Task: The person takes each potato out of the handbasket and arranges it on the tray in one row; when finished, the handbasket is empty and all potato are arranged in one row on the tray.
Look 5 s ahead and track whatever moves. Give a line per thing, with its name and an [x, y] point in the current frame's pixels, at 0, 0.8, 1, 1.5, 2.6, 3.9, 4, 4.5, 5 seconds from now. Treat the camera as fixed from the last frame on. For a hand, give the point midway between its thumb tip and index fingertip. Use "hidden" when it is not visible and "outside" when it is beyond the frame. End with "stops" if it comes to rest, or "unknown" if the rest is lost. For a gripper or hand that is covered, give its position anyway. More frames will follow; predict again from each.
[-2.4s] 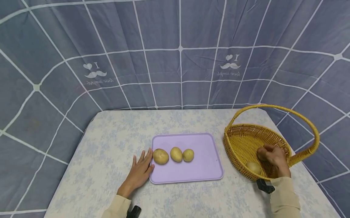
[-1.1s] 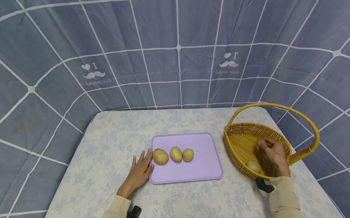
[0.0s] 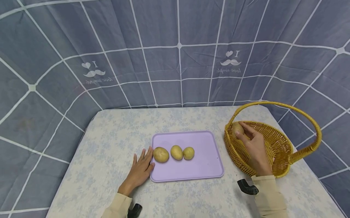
dark brown potato: [237, 130] [205, 143] [202, 146] [201, 149] stops
right hand: [237, 127] [202, 140] [200, 143] [198, 146] [195, 147] [224, 136] [232, 136] [253, 138] [250, 146]

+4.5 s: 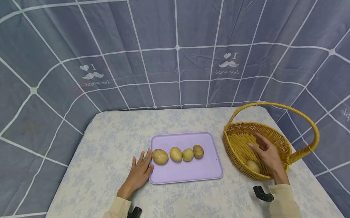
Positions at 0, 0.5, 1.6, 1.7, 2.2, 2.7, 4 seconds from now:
pale yellow potato: [253, 167] [253, 167] [253, 167] [253, 167] [253, 165] [250, 152] [214, 142]
right hand: [252, 138] [249, 146] [243, 161] [244, 162] [244, 161] [249, 146] [212, 137]

